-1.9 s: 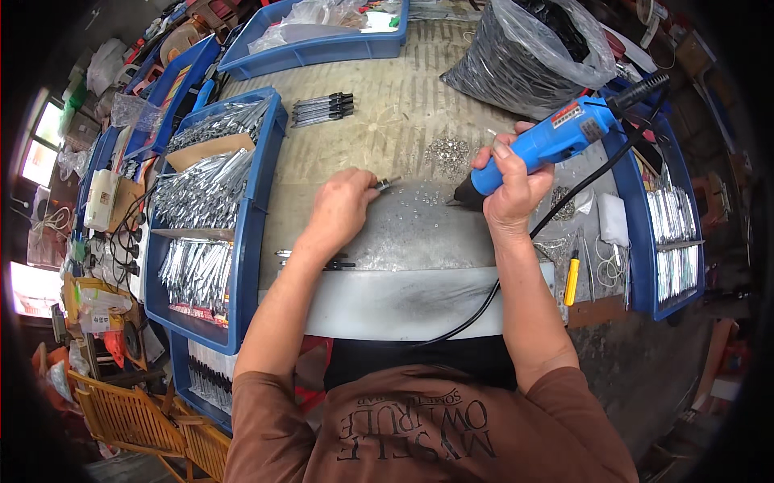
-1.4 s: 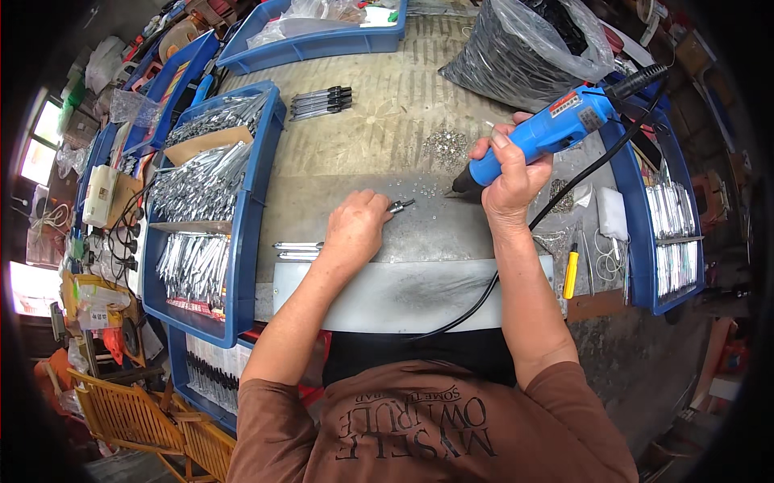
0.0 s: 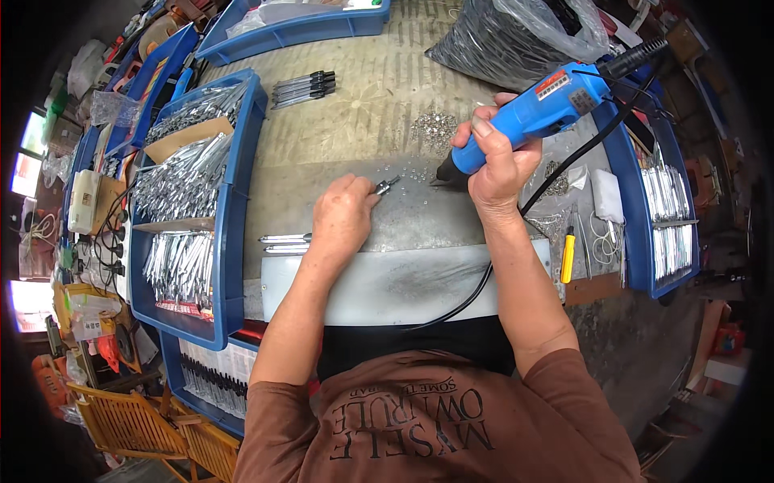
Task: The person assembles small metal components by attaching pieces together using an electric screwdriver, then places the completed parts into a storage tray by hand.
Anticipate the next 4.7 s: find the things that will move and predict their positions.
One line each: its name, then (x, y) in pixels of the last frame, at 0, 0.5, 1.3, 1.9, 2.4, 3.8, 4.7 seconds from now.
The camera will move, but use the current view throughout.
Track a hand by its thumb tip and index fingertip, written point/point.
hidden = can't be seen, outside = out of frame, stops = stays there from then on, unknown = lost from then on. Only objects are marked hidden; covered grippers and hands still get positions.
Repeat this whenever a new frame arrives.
blue electric screwdriver: (537, 111) (536, 112) (459, 98) (448, 102) (409, 91) (536, 116) (535, 111)
metal component with black tip: (376, 191) (380, 192) (388, 192) (388, 195) hidden (402, 194) (400, 194)
left hand: (374, 196)/(368, 190) (377, 198)/(372, 196) (386, 200)/(380, 196) (378, 201)/(380, 200) (376, 199)/(381, 198) (394, 203)/(392, 201) (395, 201)/(392, 199)
right hand: (483, 121)/(496, 96) (482, 123)/(494, 95) (393, 136)/(410, 94) (384, 142)/(404, 98) (361, 154)/(366, 118) (477, 124)/(492, 96) (478, 124)/(491, 96)

